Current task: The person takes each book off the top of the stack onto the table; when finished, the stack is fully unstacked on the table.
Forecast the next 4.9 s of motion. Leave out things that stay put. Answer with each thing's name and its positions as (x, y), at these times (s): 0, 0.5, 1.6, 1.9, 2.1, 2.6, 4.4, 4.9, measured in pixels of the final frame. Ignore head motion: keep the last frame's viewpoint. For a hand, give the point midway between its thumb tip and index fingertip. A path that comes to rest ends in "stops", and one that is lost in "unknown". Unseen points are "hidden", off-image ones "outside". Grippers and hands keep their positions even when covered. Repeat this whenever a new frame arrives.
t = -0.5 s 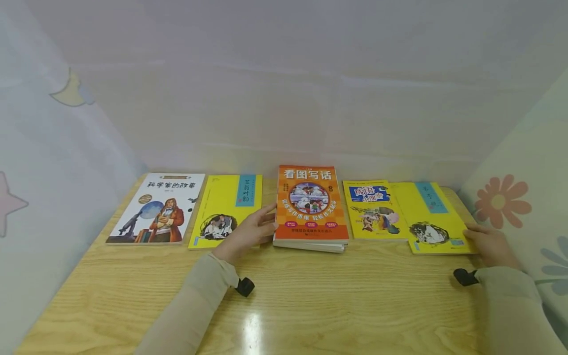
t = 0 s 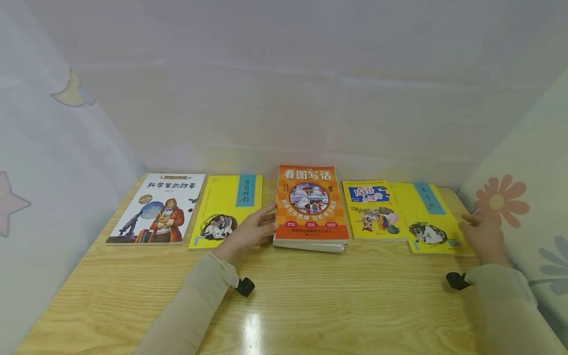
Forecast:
orange book: (310, 203) (310, 203) (300, 205) (299, 205) (296, 205) (276, 206) hidden hidden
left hand: (271, 213) (273, 212) (260, 216) (259, 214) (256, 215) (233, 221) unknown
right hand: (455, 216) (400, 204) (330, 213) stops

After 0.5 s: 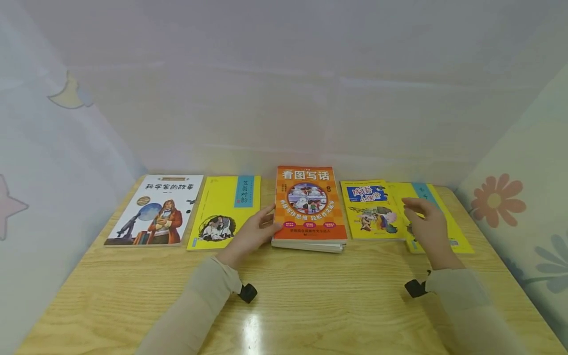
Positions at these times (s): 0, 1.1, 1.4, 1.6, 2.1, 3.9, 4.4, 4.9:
orange book: (308, 203) (298, 205) (298, 205) (294, 205) (274, 207) hidden hidden (113, 301)
left hand: (271, 213) (258, 217) (257, 215) (254, 215) (231, 222) unknown
right hand: (398, 203) (329, 213) stops

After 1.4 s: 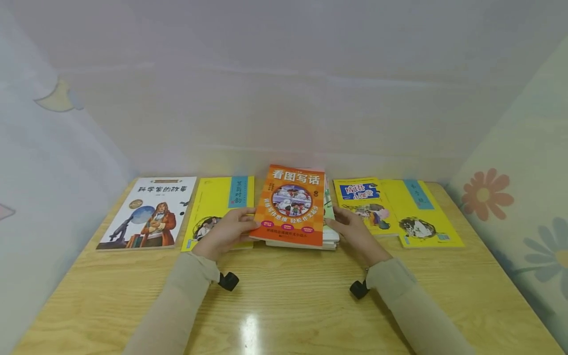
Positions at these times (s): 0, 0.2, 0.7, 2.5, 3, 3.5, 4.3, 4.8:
orange book: (291, 204) (288, 204) (268, 206) hidden hidden (106, 305) stops
left hand: (251, 215) (248, 215) (225, 223) unknown

